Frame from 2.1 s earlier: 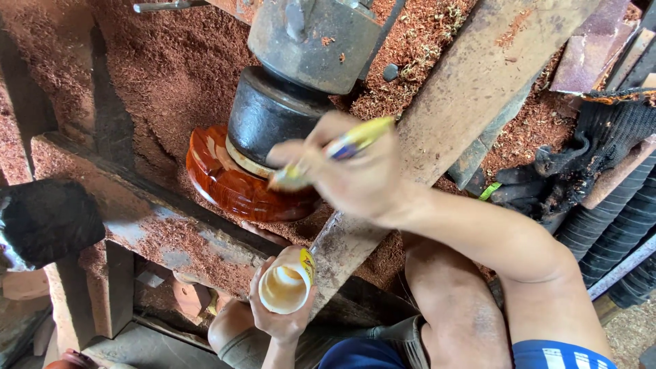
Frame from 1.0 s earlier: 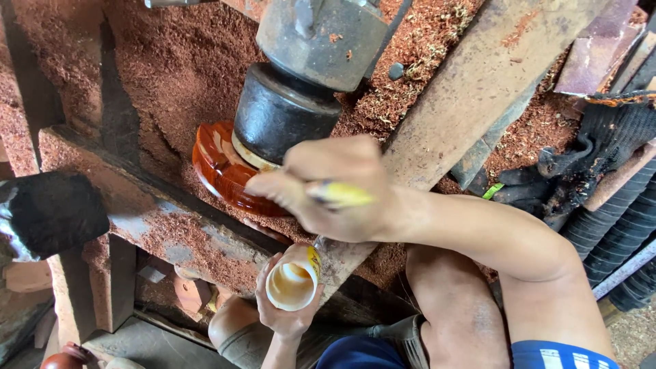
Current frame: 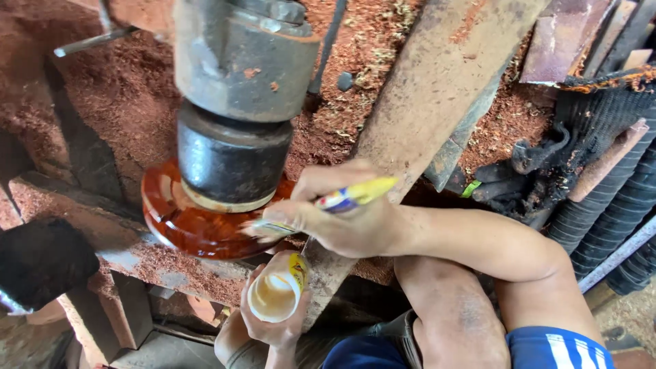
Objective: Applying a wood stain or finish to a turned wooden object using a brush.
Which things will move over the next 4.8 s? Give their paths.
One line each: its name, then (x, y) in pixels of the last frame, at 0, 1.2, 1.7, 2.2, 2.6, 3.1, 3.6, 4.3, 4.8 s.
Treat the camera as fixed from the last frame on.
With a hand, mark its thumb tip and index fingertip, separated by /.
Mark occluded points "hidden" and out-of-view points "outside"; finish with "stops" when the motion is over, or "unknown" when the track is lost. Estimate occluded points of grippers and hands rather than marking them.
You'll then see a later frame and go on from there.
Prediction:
yellow-handled paintbrush: (323, 205) (184, 129) (287, 167) (340, 308) (317, 298) (343, 268) (327, 193) (362, 175) (374, 175)
white plastic cup of stain: (277, 290) (265, 286) (268, 274) (278, 255) (274, 255) (278, 261) (279, 294) (300, 283) (310, 279)
left hand: (305, 290)/(249, 277) (292, 283)/(237, 274) (290, 267)/(239, 262) (300, 257)/(247, 251) (291, 263)/(249, 254) (309, 270)/(257, 262) (307, 280)/(245, 290) (326, 277)/(271, 276) (337, 275)/(281, 270)
right hand: (281, 204)/(300, 211) (199, 131)/(186, 118) (296, 191)/(285, 177) (320, 294)/(309, 291) (295, 284)/(280, 286) (333, 267)/(331, 263) (321, 188)/(327, 192) (338, 183)/(345, 190) (347, 179)/(357, 184)

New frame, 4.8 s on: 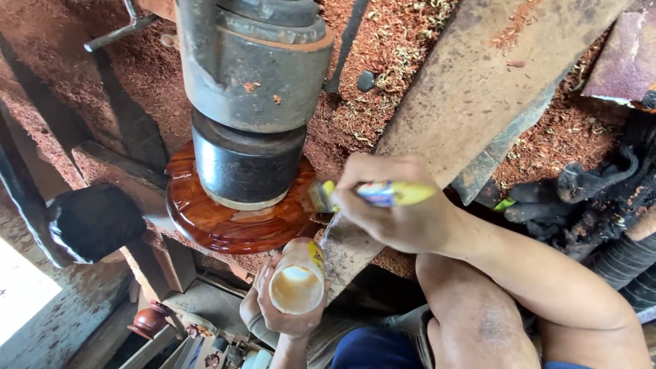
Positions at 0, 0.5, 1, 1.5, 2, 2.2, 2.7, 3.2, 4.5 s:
yellow-handled paintbrush: (364, 195) (300, 212) (204, 208) (205, 206) (270, 198) (251, 257) (262, 218) (305, 199) (64, 165)
white plastic cup of stain: (297, 282) (301, 285) (298, 290) (297, 297) (296, 298) (290, 302) (271, 313) (242, 313) (254, 291)
left hand: (326, 280)/(268, 270) (328, 283)/(270, 272) (323, 286)/(265, 280) (319, 292)/(266, 284) (317, 298)/(266, 283) (315, 300)/(258, 288) (292, 312)/(240, 302) (268, 313)/(214, 312) (271, 289)/(231, 285)
right hand: (332, 195)/(343, 202) (289, 231)/(281, 220) (198, 233)/(206, 228) (196, 227)/(201, 227) (246, 224)/(236, 214) (264, 265)/(236, 264) (281, 231)/(249, 223) (311, 203)/(299, 204) (88, 163)/(99, 174)

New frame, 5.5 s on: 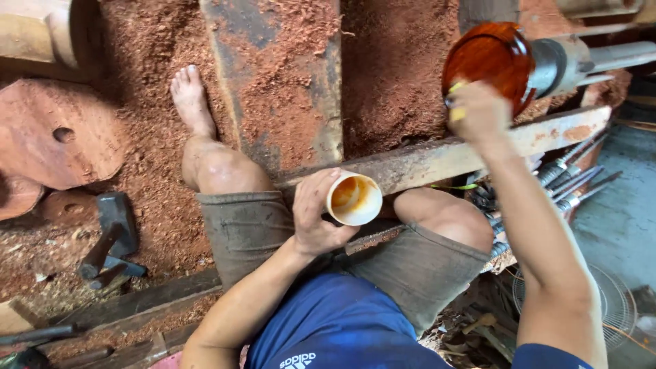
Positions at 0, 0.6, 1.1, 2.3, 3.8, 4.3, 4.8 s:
yellow-handled paintbrush: (457, 106) (475, 92) (508, 82) (543, 137) (551, 71) (501, 184) (494, 179)
white plastic cup of stain: (353, 199) (355, 199) (357, 197) (368, 195) (383, 205) (410, 191) (462, 184)
left hand: (360, 210)/(337, 173) (360, 212)/(338, 172) (362, 212)/(342, 173) (362, 206)/(353, 171) (364, 210)/(364, 174) (389, 196)/(396, 161) (436, 192)/(451, 159)
right hand: (461, 101)/(457, 94) (479, 87)/(476, 82) (491, 85)/(487, 83) (536, 125)/(539, 131) (531, 66)/(525, 75) (480, 167)/(477, 170) (536, 148)/(541, 126)

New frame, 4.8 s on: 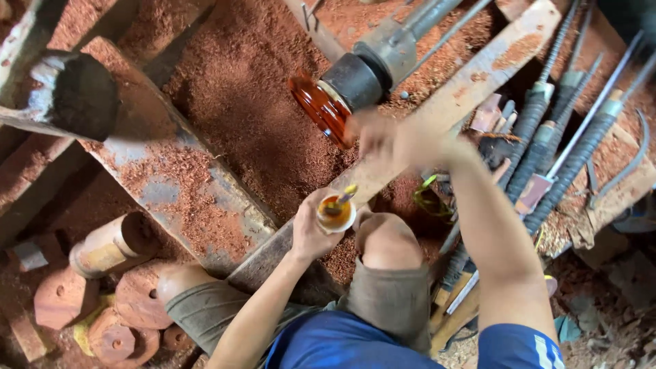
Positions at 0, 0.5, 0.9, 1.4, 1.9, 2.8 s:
yellow-handled paintbrush: (339, 201) (327, 220) (333, 201) stops
white plastic cup of stain: (335, 213) (323, 229) (329, 208) stops
glossy red turned wooden disc: (322, 112) (316, 123) (324, 105) (326, 93) stops
black cylindrical lathe chuck: (354, 84) (351, 95) (360, 78) (357, 72) (356, 66) (356, 66)
left hand: (345, 223)/(323, 196) (333, 249)/(313, 216) (235, 247)/(219, 234) (174, 248)/(159, 256) (191, 246)/(175, 256) (211, 246)/(188, 245)
right hand: (357, 154)/(352, 133) (320, 77)/(330, 79) (349, 69)/(345, 67) (347, 55)/(343, 49) (386, 89)/(380, 85) outside

